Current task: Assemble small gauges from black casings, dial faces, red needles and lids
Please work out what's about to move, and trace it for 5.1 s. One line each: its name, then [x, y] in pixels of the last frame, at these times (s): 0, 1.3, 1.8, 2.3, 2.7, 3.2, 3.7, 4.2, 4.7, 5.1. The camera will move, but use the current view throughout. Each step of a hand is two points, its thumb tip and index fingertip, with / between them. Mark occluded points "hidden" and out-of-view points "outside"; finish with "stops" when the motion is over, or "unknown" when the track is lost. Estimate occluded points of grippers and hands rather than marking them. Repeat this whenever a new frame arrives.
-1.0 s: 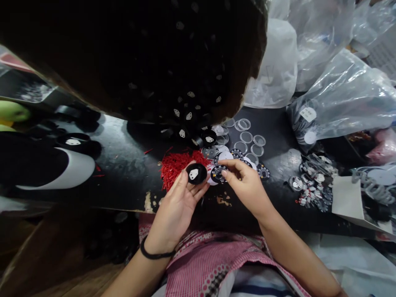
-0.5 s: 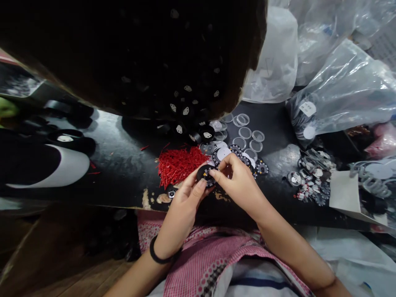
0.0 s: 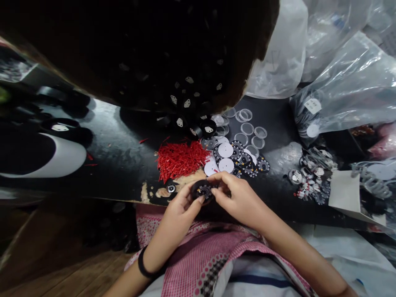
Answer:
black gauge casing: [202, 191] [201, 173] [202, 175] [201, 177] [199, 173] [206, 174] [215, 179] [218, 176] [215, 184] [176, 197]
printed dial face: [204, 193] [202, 174] [204, 177] [204, 179] [201, 173] [208, 174] [216, 179] [218, 176] hidden hidden
red gauge needle: hidden [204, 175] [206, 179] hidden hidden hidden [216, 180] [218, 176] hidden hidden
clear round lid: hidden hidden hidden hidden hidden hidden [254, 148] [260, 151] [215, 186] [178, 201]
left hand: [205, 193]/[202, 181] [203, 176]/[202, 164] [203, 180]/[203, 168] [207, 183]/[203, 174] [205, 178]/[205, 165] [206, 171]/[211, 172] [207, 173]/[212, 169] [213, 171]/[220, 169] [218, 184]/[220, 171] [176, 198]/[181, 186]
right hand: [215, 189]/[209, 182] [208, 176]/[209, 181] [209, 180]/[211, 187] [209, 182]/[214, 192] [210, 177]/[206, 176] [210, 172]/[208, 172] [257, 155]/[251, 142] [255, 153]/[251, 147] [218, 159]/[219, 173] [205, 160]/[207, 171]

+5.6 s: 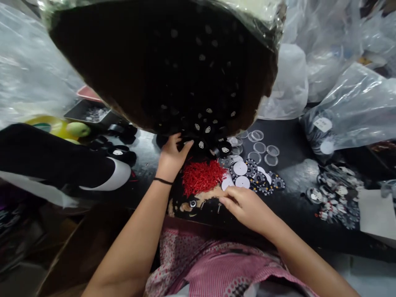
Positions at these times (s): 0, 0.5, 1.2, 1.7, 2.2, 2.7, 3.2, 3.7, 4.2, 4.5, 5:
black gauge casing: [182, 144] [211, 198] [216, 183] [228, 185] [226, 201] [203, 192] [207, 186] [217, 184] [218, 186] [218, 189] [217, 185]
printed dial face: hidden hidden [232, 182] [232, 187] [228, 203] [205, 192] [208, 186] [218, 185] [220, 187] [220, 191] [219, 187]
left hand: [192, 142]/[184, 133] [214, 199]/[212, 186] [206, 175]/[217, 172] [224, 187]/[225, 176] [228, 205]/[228, 193] [205, 191]/[206, 185] [207, 186]/[211, 181] [219, 187]/[218, 180] [220, 191]/[219, 183] [220, 194]/[217, 188] [219, 192]/[218, 178]
right hand: [221, 199]/[223, 206] [230, 183]/[225, 174] [233, 184]/[230, 176] [231, 180]/[237, 182] [236, 201]/[234, 196] [222, 178]/[224, 177] [222, 185]/[224, 186] [222, 188]/[223, 193] [224, 189]/[226, 197] [224, 192]/[230, 202] [225, 190]/[223, 190]

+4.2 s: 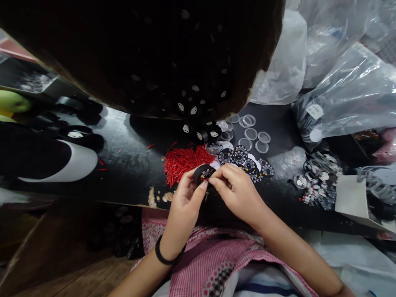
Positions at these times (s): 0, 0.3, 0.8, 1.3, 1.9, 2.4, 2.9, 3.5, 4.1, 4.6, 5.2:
black gauge casing: [204, 175] [203, 178] [203, 174] [205, 176] [215, 180] [213, 174] [208, 185] [168, 194] [181, 206] [128, 237] hidden
printed dial face: [206, 176] [206, 181] [205, 175] [206, 177] [216, 180] [215, 177] [196, 185] [167, 196] hidden hidden hidden
red gauge needle: [207, 180] [207, 179] [207, 178] [206, 177] [216, 181] hidden hidden [166, 196] hidden hidden hidden
clear round lid: hidden hidden hidden hidden [255, 147] [216, 175] [210, 187] [167, 196] [177, 209] hidden hidden
left hand: [206, 180]/[205, 172] [206, 184]/[202, 177] [205, 182]/[204, 166] [202, 179]/[203, 167] [211, 176]/[217, 174] [214, 171]/[217, 164] [216, 187]/[216, 170] [160, 194]/[171, 178] [163, 193]/[184, 191] [128, 208]/[134, 216] [182, 131]/[172, 126]
right hand: [210, 178]/[213, 186] [210, 182]/[216, 192] [212, 179]/[209, 179] [235, 157]/[228, 158] [256, 147]/[256, 143] [220, 171]/[213, 166] [213, 158]/[213, 177] [164, 209]/[180, 198] [174, 224]/[192, 215] [164, 223]/[182, 214] [215, 185]/[214, 176]

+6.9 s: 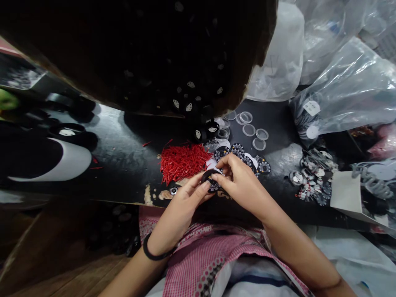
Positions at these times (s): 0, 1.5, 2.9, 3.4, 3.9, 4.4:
black gauge casing: [212, 180] [176, 175] [199, 176] [205, 174] [206, 175] [213, 185]
printed dial face: [213, 181] [176, 175] [200, 176] [206, 174] [206, 177] hidden
red gauge needle: hidden [196, 180] hidden [206, 174] hidden hidden
clear round lid: [259, 144] [259, 144] [259, 144] [255, 148] [207, 174] [213, 188]
left hand: [210, 181]/[213, 172] [183, 177]/[182, 165] [199, 178]/[206, 173] [198, 171]/[203, 164] [201, 169]/[209, 166] [222, 190]/[222, 172]
right hand: [215, 176]/[216, 170] [199, 181]/[203, 186] [206, 176]/[205, 179] [252, 153]/[251, 154] [215, 171]/[205, 161] [215, 163]/[224, 181]

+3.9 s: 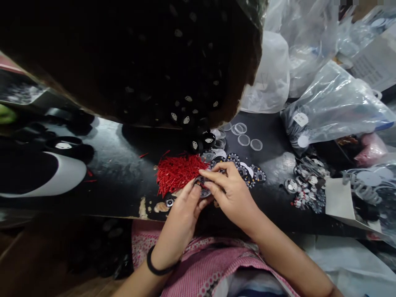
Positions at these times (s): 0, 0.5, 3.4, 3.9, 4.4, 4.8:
black gauge casing: [203, 186] [210, 196] hidden hidden hidden hidden
clear round lid: [204, 186] [210, 199] hidden hidden hidden hidden
left hand: [199, 181]/[206, 176] [219, 201]/[219, 183] unknown
right hand: [212, 182]/[203, 172] [211, 174]/[221, 192] unknown

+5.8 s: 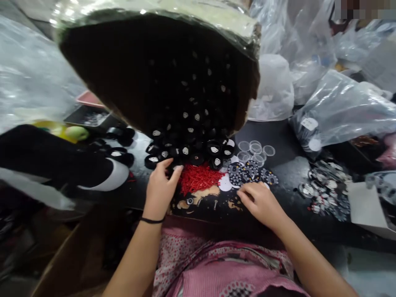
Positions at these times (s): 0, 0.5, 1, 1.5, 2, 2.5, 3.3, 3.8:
black gauge casing: [170, 171] [214, 199] [206, 194] [206, 192] [213, 191] [225, 196] [198, 202] [201, 196]
printed dial face: hidden hidden hidden [239, 171] [232, 183] [229, 198] [200, 202] [203, 196]
left hand: [179, 168]/[171, 160] [217, 202]/[215, 189] [199, 191]/[202, 180] [196, 185]/[207, 183] [205, 185]/[215, 180] [222, 197]/[225, 187] [199, 200]/[201, 193] [202, 196]/[207, 190]
right hand: [237, 191]/[238, 198] [222, 205]/[213, 189] [236, 175]/[237, 165] [242, 171]/[240, 172] [237, 186]/[235, 184] [230, 190]/[233, 192] [217, 193]/[218, 194] [219, 198]/[221, 199]

